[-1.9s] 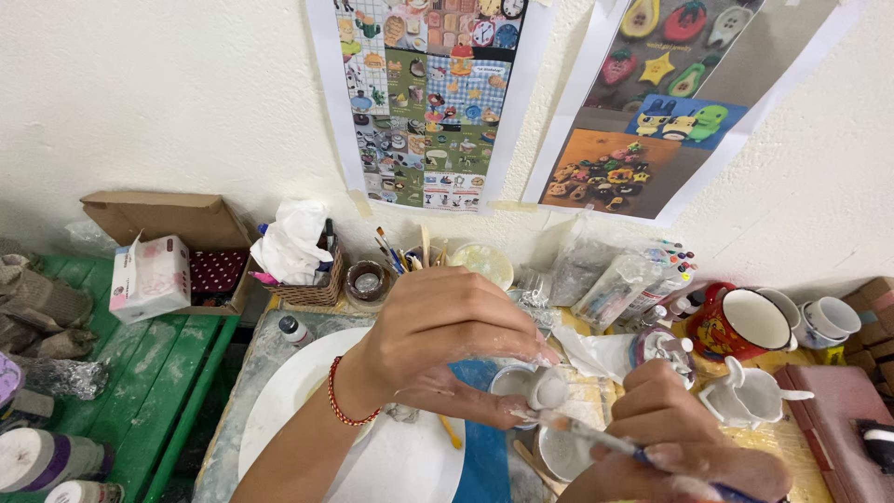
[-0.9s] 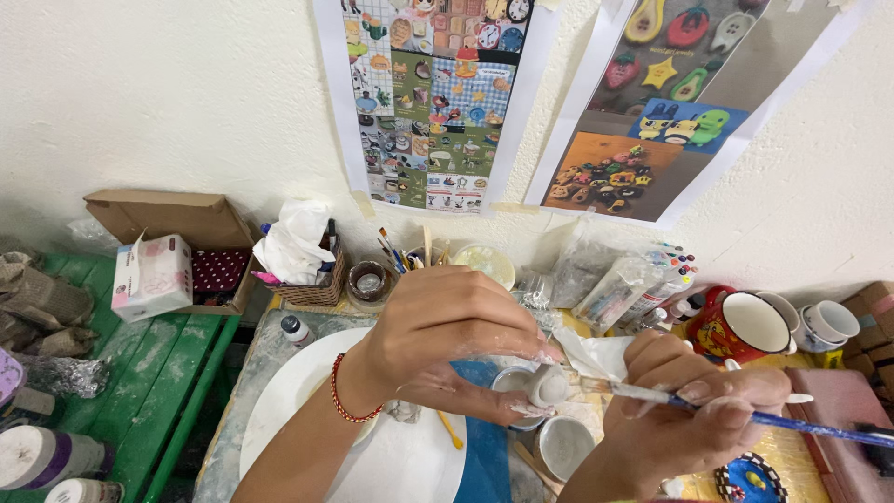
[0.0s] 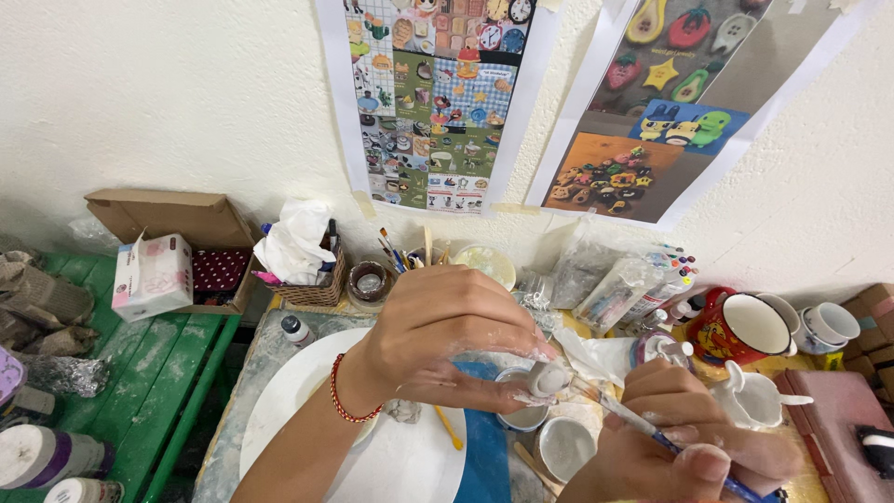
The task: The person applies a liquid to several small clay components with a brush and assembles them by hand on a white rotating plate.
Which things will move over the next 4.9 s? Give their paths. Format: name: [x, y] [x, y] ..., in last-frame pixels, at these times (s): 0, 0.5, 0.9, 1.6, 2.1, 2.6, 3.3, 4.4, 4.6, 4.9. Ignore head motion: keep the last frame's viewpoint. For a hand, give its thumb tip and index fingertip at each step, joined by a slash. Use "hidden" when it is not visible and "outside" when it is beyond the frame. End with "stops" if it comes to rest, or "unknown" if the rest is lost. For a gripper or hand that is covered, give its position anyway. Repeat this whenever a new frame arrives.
blue-handled paintbrush: [679, 449] [678, 451] [676, 451] [699, 431] [696, 434] [709, 431] [733, 416] [734, 409] [733, 418] [709, 415]
small grey clay piece: [549, 380] [550, 381] [548, 376] [552, 368] [550, 364] [557, 368] [564, 394] [561, 406] [566, 409] [565, 413]
left hand: [538, 398]/[533, 347] [537, 401]/[535, 346] [535, 399]/[531, 343] [540, 393]/[551, 342] [544, 385]/[546, 342] [548, 390]/[548, 350] [548, 418]/[558, 367] [542, 428]/[558, 375] stops
right hand: [713, 446]/[706, 420] [719, 444]/[702, 423] [709, 460]/[694, 428] [692, 433]/[680, 412] [748, 452]/[715, 414] [746, 440]/[726, 410] [768, 427]/[710, 399] [756, 395]/[706, 394] [761, 412]/[702, 396] [729, 412]/[671, 399]

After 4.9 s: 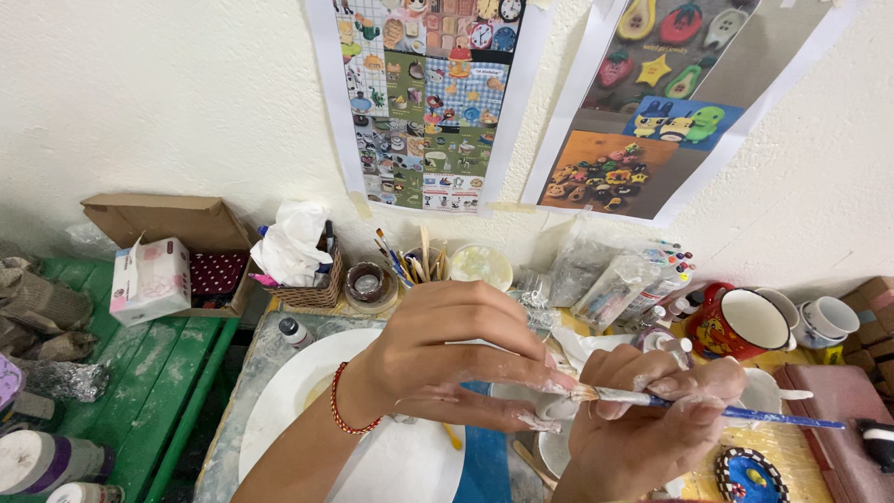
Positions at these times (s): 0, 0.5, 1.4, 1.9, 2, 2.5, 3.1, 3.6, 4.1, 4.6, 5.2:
blue-handled paintbrush: [701, 408] [732, 399] [597, 422] [647, 374] [642, 372] [636, 373] [635, 368] [626, 368] [622, 363] [628, 365] [615, 360]
small grey clay piece: [557, 408] [553, 400] [547, 342] [557, 383] [557, 391] [560, 398] [556, 370] [551, 357] [549, 365] [552, 354] [552, 357]
left hand: [541, 424]/[552, 372] [539, 422]/[549, 369] [548, 354]/[537, 314] [547, 411]/[549, 356] [544, 415]/[554, 363] [530, 426]/[556, 372] [519, 390]/[534, 333] [514, 379]/[532, 334] [520, 400]/[535, 351] [517, 378]/[520, 355] [544, 395]/[549, 341]
right hand: [721, 404]/[664, 393] [746, 381]/[695, 393] [606, 427]/[597, 394] [632, 363]/[629, 363] [619, 370]/[621, 368] [593, 386]/[615, 378] [589, 359]/[613, 353] [576, 348]/[598, 346] [575, 345]/[596, 344] [573, 348]/[602, 346] [583, 338]/[587, 338]

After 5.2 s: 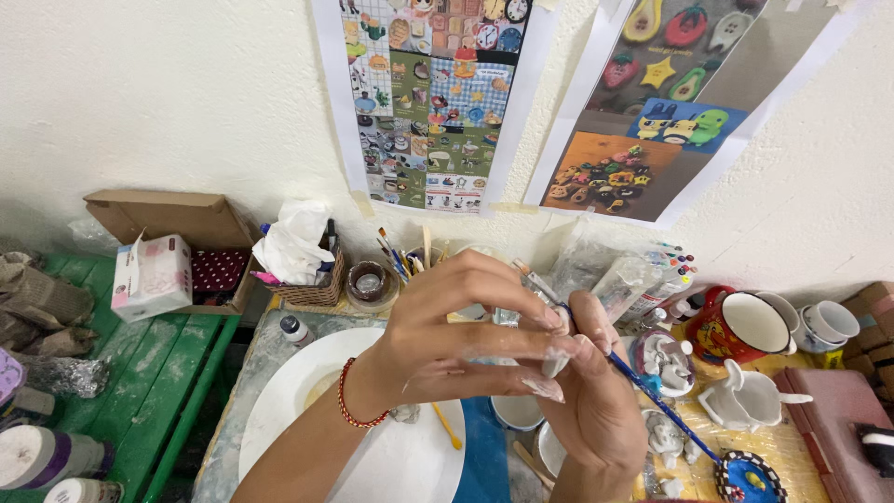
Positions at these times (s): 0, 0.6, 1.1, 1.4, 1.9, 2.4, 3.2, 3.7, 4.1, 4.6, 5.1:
blue-handled paintbrush: [619, 363] [633, 385] [695, 391] [720, 398] [712, 409] [681, 435] [630, 437] [625, 422] [621, 422] [646, 427] [674, 431]
small grey clay piece: [556, 361] [546, 348] [550, 356] [549, 356] [542, 359] [542, 358] [545, 356] [547, 353] [547, 353] [556, 342] [561, 349]
left hand: [548, 400]/[554, 345] [530, 383]/[542, 327] [524, 390]/[537, 334] [523, 390]/[551, 322] [517, 391]/[532, 341] [523, 396]/[531, 341] [525, 388]/[518, 344] [536, 382]/[533, 339] [543, 388]/[541, 344] [559, 363]/[546, 352] [538, 343]/[581, 375]
right hand: [588, 341]/[591, 341] [627, 345]/[617, 353] [697, 390]/[703, 369] [732, 411]/[682, 400] [702, 399]/[693, 386] [706, 441]/[691, 419] [664, 471]/[631, 419] [638, 435]/[627, 396] [647, 458]/[623, 406] [684, 452]/[648, 400] [700, 432]/[689, 427]

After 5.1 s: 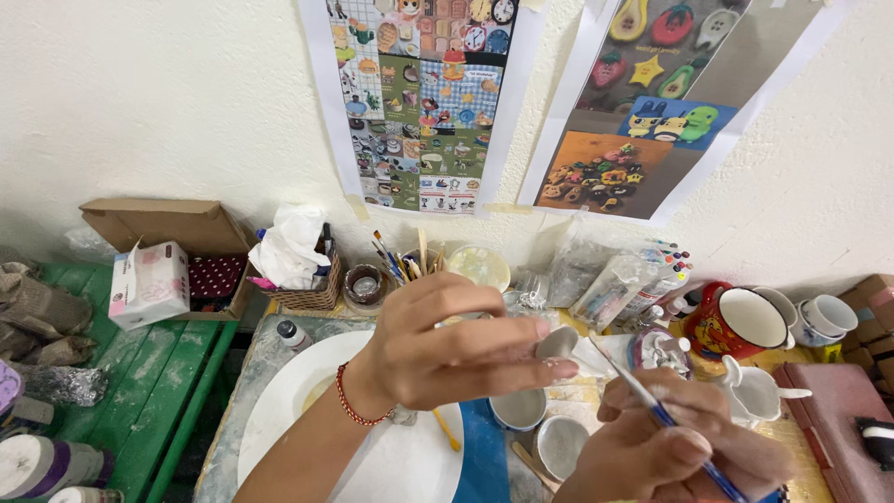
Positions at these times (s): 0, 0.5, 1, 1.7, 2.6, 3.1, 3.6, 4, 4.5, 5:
blue-handled paintbrush: [668, 423] [696, 428] [705, 422] [686, 448] [641, 430] [644, 458] [640, 422] [636, 434] [650, 415] [625, 425]
left hand: [534, 340]/[575, 370] [544, 367]/[573, 375] [551, 370]/[574, 375] [549, 379]/[549, 374] [549, 388]/[546, 352] [544, 383]/[526, 334] [541, 379]/[528, 335] [555, 376]/[541, 337] [550, 367]/[554, 326] [556, 366]/[559, 328]
right hand: [693, 424]/[684, 420] [713, 415]/[690, 415] [737, 404]/[708, 406] [722, 435]/[694, 442] [671, 462]/[651, 412] [677, 453]/[647, 406] [677, 453]/[659, 409] [669, 448]/[654, 406] [653, 387]/[622, 376] [649, 444]/[629, 403]

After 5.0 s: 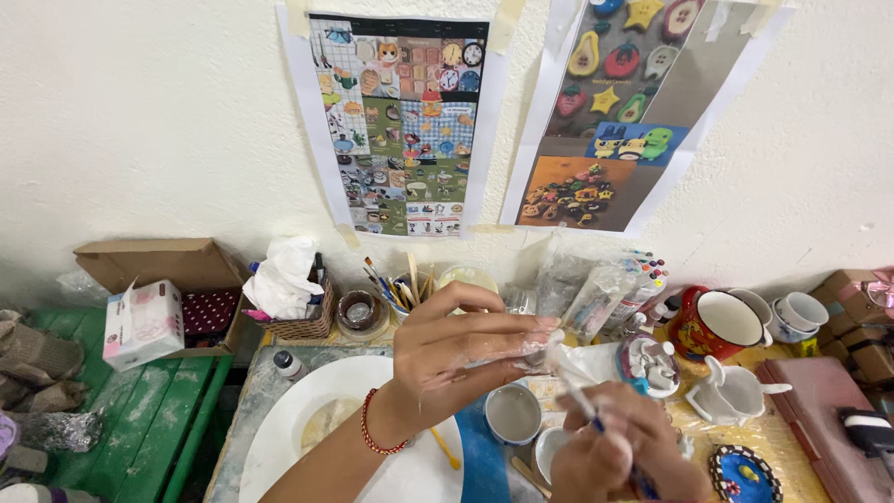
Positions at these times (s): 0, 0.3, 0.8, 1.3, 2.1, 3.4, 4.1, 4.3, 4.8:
blue-handled paintbrush: [601, 426] [599, 426] [577, 460] [644, 433] [600, 401] [612, 417] [655, 442] [660, 466] [660, 468]
small grey clay piece: [542, 352] [540, 354] [540, 348] [527, 327] [532, 308] [546, 316] [555, 322] [555, 320] [559, 328]
left hand: [531, 372]/[530, 336] [532, 372]/[529, 339] [527, 369]/[529, 341] [518, 356]/[508, 317] [502, 311]/[556, 310] [525, 322]/[573, 317] [533, 325]/[577, 329] [532, 320]/[573, 327] [539, 336]/[579, 336]
right hand: [623, 442]/[605, 406] [604, 436]/[608, 412] [587, 476]/[589, 445] [693, 430]/[662, 437] [597, 399]/[604, 385] [596, 400]/[621, 395] [648, 425]/[664, 410] [635, 416]/[641, 408] [673, 445]/[672, 445]

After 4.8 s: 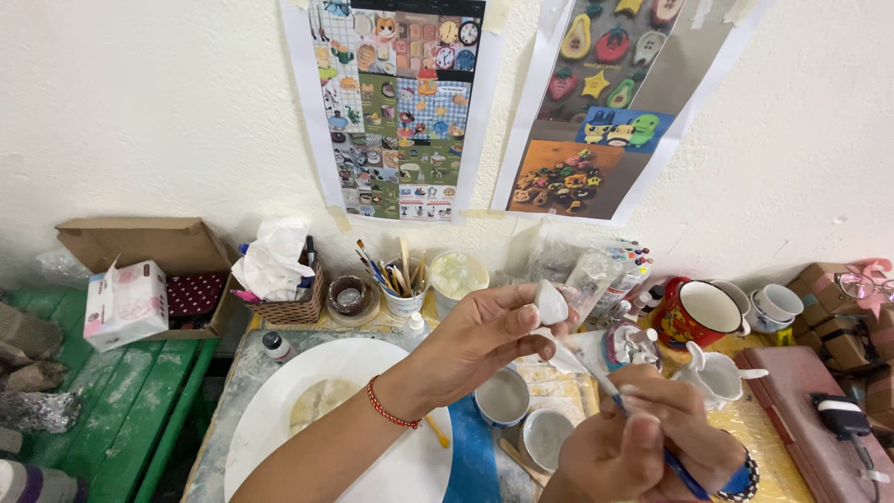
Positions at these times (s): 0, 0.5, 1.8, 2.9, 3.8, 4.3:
blue-handled paintbrush: [645, 432] [640, 400] [631, 410] [644, 404] [639, 413] [623, 388]
small grey clay piece: [550, 303] [545, 310] [537, 308] [536, 310] [538, 316] [461, 268]
left hand: [532, 310]/[569, 312] [524, 319]/[567, 312] [524, 325]/[552, 314] [514, 322]/[555, 278] [507, 323]/[561, 318] [441, 304]/[461, 251]
right hand: [658, 408]/[657, 411] [647, 390]/[640, 387] [663, 414]/[659, 408] [665, 392]/[663, 389] [661, 404]/[673, 393] [630, 406]/[612, 401]

